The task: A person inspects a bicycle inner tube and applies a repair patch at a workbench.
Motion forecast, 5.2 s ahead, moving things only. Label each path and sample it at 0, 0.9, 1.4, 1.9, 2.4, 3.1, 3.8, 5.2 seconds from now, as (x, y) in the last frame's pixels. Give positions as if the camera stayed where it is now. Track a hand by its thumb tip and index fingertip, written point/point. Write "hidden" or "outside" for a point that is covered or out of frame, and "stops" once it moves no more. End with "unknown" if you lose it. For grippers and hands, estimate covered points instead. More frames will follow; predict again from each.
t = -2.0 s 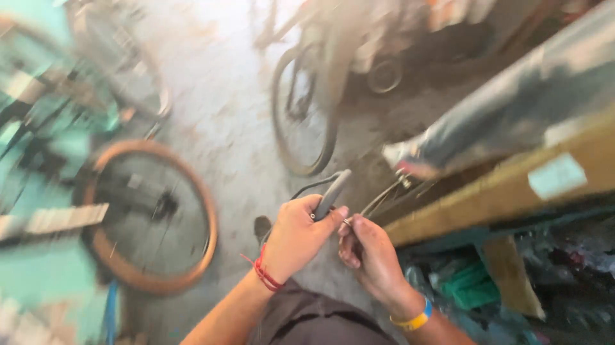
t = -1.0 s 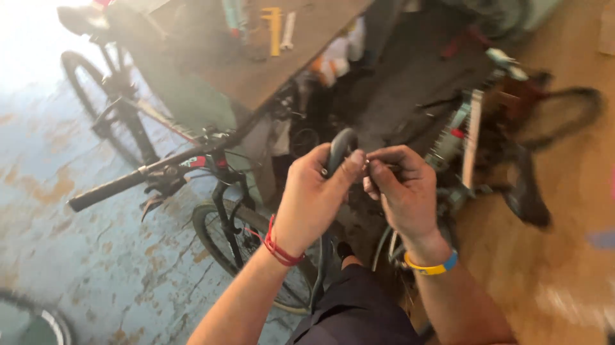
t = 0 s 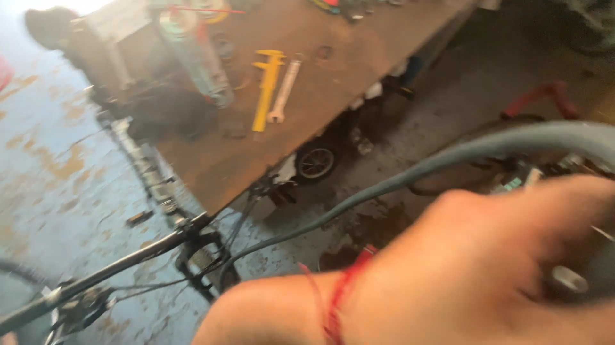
dark gray bicycle inner tube: (500, 144) (506, 5) (406, 32) (356, 67) (353, 57) (357, 65) (367, 60) (374, 65)
left hand: (560, 250)/(565, 211) (558, 29)/(568, 16) (408, 37)/(405, 62) (318, 71)/(314, 65) (338, 57)/(336, 60) (328, 56)/(318, 55) (355, 71)/(354, 76) (359, 73)/(352, 77)
right hand: outside/(495, 343) (403, 22)/(400, 22) (375, 35)/(374, 35) (369, 60)/(363, 56) (363, 56)/(356, 49) (364, 59)/(358, 53) (372, 87)/(375, 81) outside

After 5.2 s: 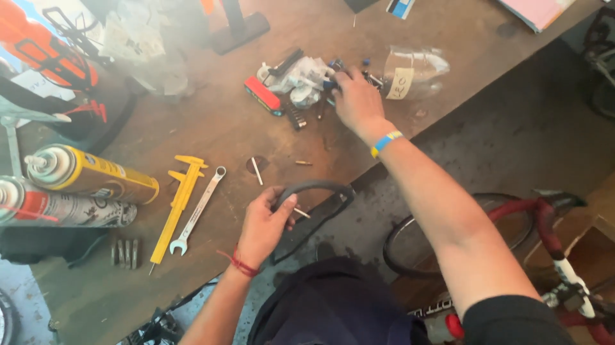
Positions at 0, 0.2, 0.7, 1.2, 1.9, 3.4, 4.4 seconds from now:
dark gray bicycle inner tube: (315, 185) (317, 186) (318, 182) (313, 204) (318, 205) (342, 200) (291, 195)
white thread tape spool: (329, 75) (330, 79) (332, 93) (300, 177) (304, 176) (341, 151) (322, 204)
blue tape cover ring: (328, 83) (329, 87) (331, 96) (296, 177) (297, 176) (305, 147) (305, 147)
left hand: (293, 198)/(291, 193) (293, 200)/(292, 196) (299, 192)/(297, 183) (311, 192)/(291, 173) (303, 194)/(293, 186) (328, 173)/(325, 162) (301, 220)/(303, 211)
right hand: (336, 94)/(337, 81) (331, 83)/(329, 77) (322, 80)/(329, 88) (301, 186)/(294, 155) (304, 173)/(302, 159) (342, 151)/(337, 151) (322, 193)/(312, 189)

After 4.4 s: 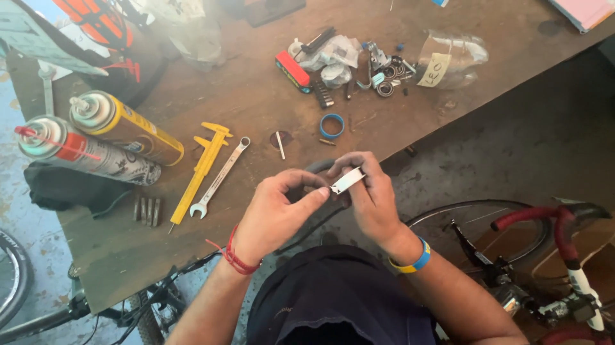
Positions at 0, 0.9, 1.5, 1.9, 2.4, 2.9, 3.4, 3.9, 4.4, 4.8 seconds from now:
dark gray bicycle inner tube: (320, 167) (320, 178) (323, 174) (321, 171) (320, 166) (314, 162) (320, 156) (328, 153) (331, 150) (335, 151)
white thread tape spool: (348, 180) (343, 188) (349, 189) (347, 191) (353, 193) (336, 191) (319, 205) (314, 214) (311, 210) (310, 208)
left hand: (327, 192)/(329, 184) (324, 196)/(327, 189) (330, 198)/(327, 182) (329, 194)/(328, 185) (318, 189)/(317, 184) (297, 173)/(304, 157) (293, 169)/(301, 153) (297, 167)/(306, 148) (299, 162)/(306, 144) (308, 163)/(315, 143)
right hand: (350, 168)/(339, 165) (341, 183)/(336, 166) (344, 178)/(336, 173) (342, 181)/(336, 178) (345, 184)/(336, 185) (333, 184)/(325, 178) (316, 199)/(312, 189) (319, 202)/(316, 184) (322, 193)/(316, 180) (311, 183)/(315, 177)

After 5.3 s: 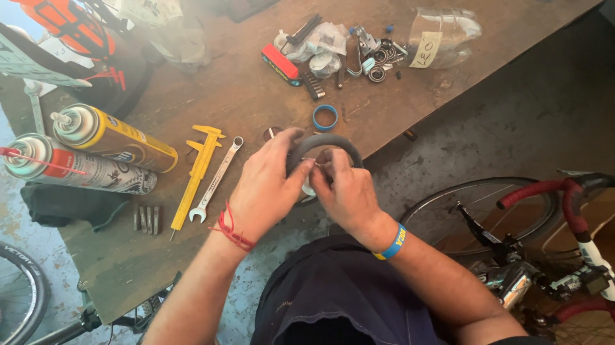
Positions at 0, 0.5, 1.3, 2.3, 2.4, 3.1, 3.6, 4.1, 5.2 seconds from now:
dark gray bicycle inner tube: (325, 140) (321, 137) (319, 134) (318, 149) (318, 150) (325, 150) (339, 145) (342, 167) (369, 175)
white thread tape spool: (307, 189) (311, 182) (320, 168) (350, 142) (350, 138) (346, 162) (350, 180) (354, 222) (370, 232)
left hand: (311, 163)/(303, 129) (309, 155)/(303, 134) (321, 152)/(310, 128) (334, 176)/(330, 143) (332, 180)/(331, 146) (338, 169)/(340, 147) (345, 169)/(350, 146) (346, 192)/(349, 177) (366, 208)/(371, 181)
right hand: (314, 169)/(322, 161) (316, 165)/(329, 150) (310, 174)/(328, 153) (347, 153)/(357, 129) (348, 149)/(359, 125) (351, 161)/(347, 157) (338, 202)/(348, 179) (337, 239)/(365, 214) (361, 247)/(375, 228)

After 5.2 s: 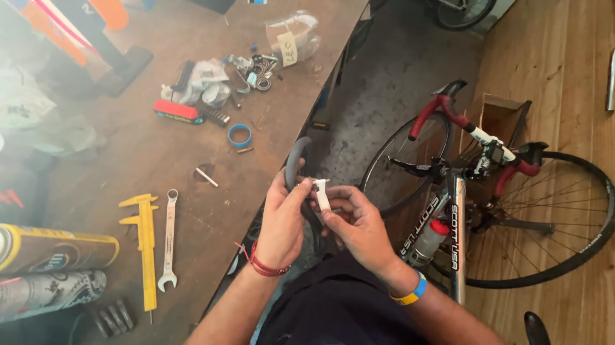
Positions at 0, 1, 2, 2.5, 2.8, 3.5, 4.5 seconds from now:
dark gray bicycle inner tube: (296, 155) (301, 167) (309, 173) (313, 177) stops
white thread tape spool: (323, 198) (327, 198) (333, 187) (342, 170) (340, 172) (334, 174) (329, 190)
left hand: (309, 181)/(301, 161) (317, 183)/(310, 165) (327, 189)/(324, 170) (329, 195)/(325, 178) (330, 197)/(324, 180) (329, 196)/(324, 184) (327, 194)/(325, 178)
right hand: (322, 213)/(326, 193) (330, 206)/(331, 181) (341, 187)/(339, 180) (343, 176)/(345, 164) (341, 184)/(345, 163) (338, 190)/(337, 171) (326, 206)/(322, 176)

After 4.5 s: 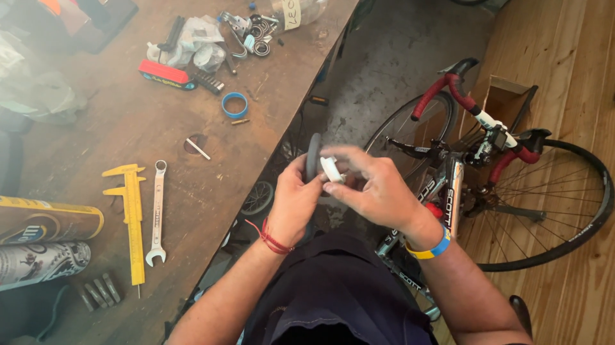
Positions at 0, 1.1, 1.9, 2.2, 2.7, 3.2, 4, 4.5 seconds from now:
dark gray bicycle inner tube: (313, 155) (298, 148) (306, 151) (315, 157) (315, 160) (305, 158) (287, 153) (286, 152)
white thread tape spool: (331, 169) (334, 177) (337, 166) (351, 151) (344, 150) (343, 152) (333, 200) (326, 194)
left hand: (327, 173)/(325, 156) (320, 161)/(307, 145) (328, 166)/(319, 149) (335, 175)/(327, 157) (334, 178)/(326, 160) (326, 177)/(317, 158) (311, 162)/(297, 148) (308, 162)/(295, 149)
right hand: (327, 186)/(324, 153) (328, 202)/(336, 181) (351, 166)/(347, 172) (345, 159)/(353, 161) (336, 167)/(342, 140) (336, 169)/(338, 143) (334, 223)/(333, 228) (329, 214)/(330, 203)

